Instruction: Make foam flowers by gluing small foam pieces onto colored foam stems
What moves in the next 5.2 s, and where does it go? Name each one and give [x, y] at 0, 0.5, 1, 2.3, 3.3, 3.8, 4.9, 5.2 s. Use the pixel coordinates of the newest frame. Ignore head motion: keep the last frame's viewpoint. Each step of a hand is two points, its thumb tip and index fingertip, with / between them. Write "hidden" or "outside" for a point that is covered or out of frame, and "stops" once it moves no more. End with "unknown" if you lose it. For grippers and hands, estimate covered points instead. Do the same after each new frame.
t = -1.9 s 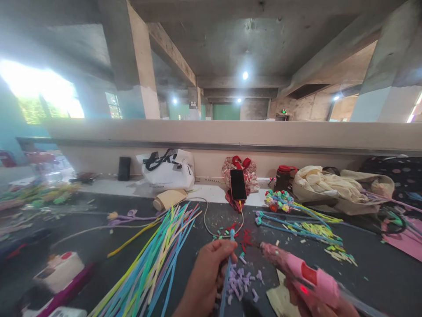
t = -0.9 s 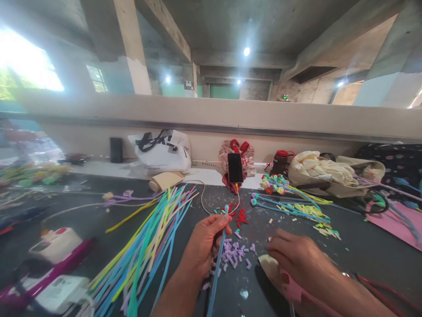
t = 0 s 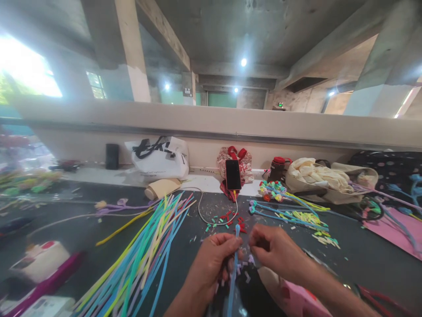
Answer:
blue foam stem: [233, 271] [244, 270] [244, 270] [243, 270] [240, 284] [239, 285] [235, 287] [235, 287]
small purple foam piece: [251, 246] [250, 251] [252, 251] [254, 246] [254, 254] [254, 256] [253, 261] [253, 261]
left hand: [241, 238]/[241, 252] [249, 245]/[247, 259] [251, 246]/[248, 265] [252, 250]/[248, 267] [252, 271]/[251, 279] [252, 271]/[252, 280] [248, 277]/[252, 286] [248, 276]/[253, 285]
right hand: [257, 248]/[253, 253] [257, 253]/[252, 254] [255, 255]/[256, 258] [259, 246]/[259, 250] [259, 252]/[255, 256] [258, 253]/[256, 259] [258, 256]/[257, 266] [258, 258]/[257, 266]

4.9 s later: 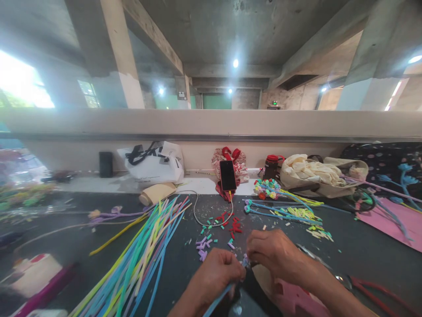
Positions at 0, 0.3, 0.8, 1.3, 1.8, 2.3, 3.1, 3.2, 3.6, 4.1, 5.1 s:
blue foam stem: [228, 287] [228, 287] [230, 273] [234, 259] [236, 259] [225, 265] [197, 281] [196, 282] [198, 285] [204, 284] [226, 269]
small purple foam piece: [246, 260] [246, 260] [245, 244] [230, 231] [233, 232] [230, 225] [221, 219] [222, 218] hidden hidden hidden
left hand: [241, 276]/[244, 285] [241, 275]/[246, 284] [246, 254]/[244, 269] [235, 239]/[239, 248] [241, 247]/[241, 248] [232, 236]/[233, 246] [212, 230]/[215, 235] [214, 230]/[217, 235] [217, 230]/[219, 235] [225, 234]/[225, 240] [233, 237]/[233, 245]
right hand: [251, 255]/[251, 265] [251, 257]/[250, 265] [257, 233]/[247, 234] [246, 249]/[240, 248] [234, 267]/[233, 280] [251, 251]/[246, 254] [253, 252]/[246, 259] [252, 251]/[243, 256] [243, 245]/[237, 247] [242, 249]/[238, 252] [245, 247]/[240, 245]

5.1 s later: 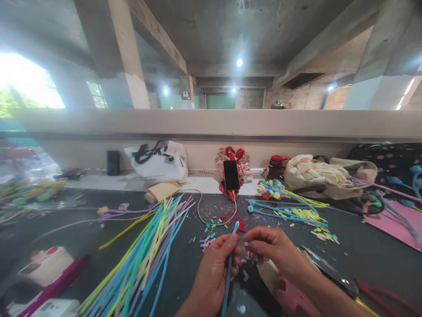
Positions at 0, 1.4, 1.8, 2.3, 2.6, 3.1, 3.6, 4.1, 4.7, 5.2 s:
blue foam stem: [229, 268] [235, 270] [237, 270] [236, 272] [230, 268] [229, 266] [229, 269] [231, 268] [237, 275] [233, 280]
left hand: [237, 236]/[237, 244] [244, 243]/[245, 252] [246, 244]/[247, 258] [245, 243]/[247, 260] [239, 237]/[240, 253] [237, 236]/[238, 250] [238, 236]/[239, 251] [239, 239]/[241, 254] [246, 244]/[247, 261] [247, 243]/[245, 258]
right hand: [249, 246]/[244, 244] [249, 247]/[246, 250] [250, 251]/[251, 252] [250, 250]/[249, 254] [261, 251]/[253, 251] [262, 248]/[256, 255] [254, 248]/[248, 246] [258, 247]/[249, 246] [253, 249]/[253, 253] [296, 254]/[295, 262]

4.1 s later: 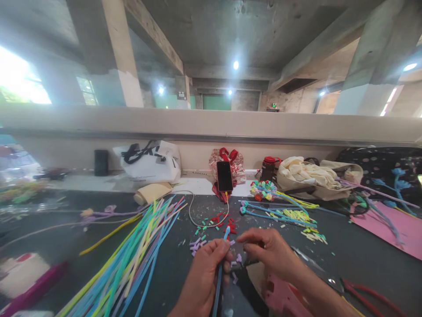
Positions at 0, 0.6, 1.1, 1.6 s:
blue foam stem: [220, 271] [225, 279] [222, 283] [248, 287]
left hand: [229, 241]/[230, 256] [236, 246]/[236, 263] [237, 245]/[235, 260] [255, 269]/[256, 273]
right hand: [248, 248]/[239, 247] [243, 251]/[243, 255] [285, 256]/[284, 263] [301, 310]/[290, 293]

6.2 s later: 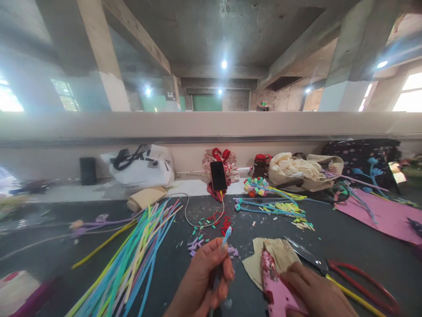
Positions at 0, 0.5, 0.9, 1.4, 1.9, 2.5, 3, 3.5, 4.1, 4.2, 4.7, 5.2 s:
blue foam stem: [218, 271] [225, 269] [226, 267] [226, 261] [228, 265] [232, 272] [232, 275] [231, 274] [231, 269] stops
small purple foam piece: hidden hidden hidden [248, 236] [254, 234] [247, 247] [245, 252] [245, 252] [244, 247] [244, 247] [247, 251] [248, 252]
left hand: [228, 243]/[229, 262] [233, 247]/[231, 262] [236, 250]/[237, 271] [236, 246]/[235, 259] [236, 249]/[239, 267] [242, 256]/[239, 277] [242, 259]/[239, 278] [242, 257]/[239, 278] [241, 254]/[238, 273] [241, 252]/[240, 271] [241, 255]/[243, 276] [242, 256]/[242, 277]

